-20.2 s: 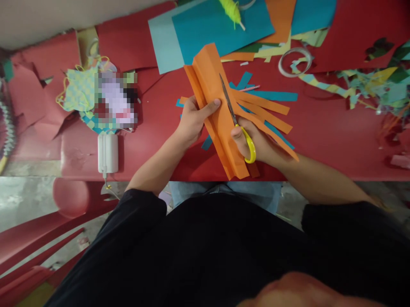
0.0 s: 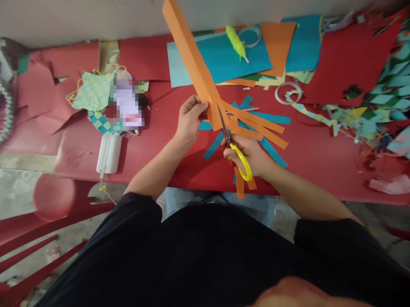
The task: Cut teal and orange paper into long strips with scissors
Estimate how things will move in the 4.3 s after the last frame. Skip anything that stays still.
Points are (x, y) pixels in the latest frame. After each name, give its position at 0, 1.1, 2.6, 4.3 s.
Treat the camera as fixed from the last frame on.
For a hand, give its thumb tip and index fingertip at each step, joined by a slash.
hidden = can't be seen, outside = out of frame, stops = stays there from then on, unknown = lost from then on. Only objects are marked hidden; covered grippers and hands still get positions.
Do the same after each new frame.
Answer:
creased orange paper sheet: (195, 67) (193, 62) (191, 78) (212, 78)
left hand: (208, 100)/(205, 106) (211, 103)/(203, 97) (216, 105)/(201, 90) (223, 111)/(224, 116)

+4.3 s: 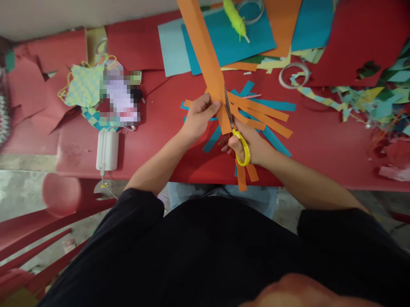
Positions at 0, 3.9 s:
creased orange paper sheet: (208, 61) (218, 94)
left hand: (221, 99)/(223, 106) (221, 100)/(211, 117)

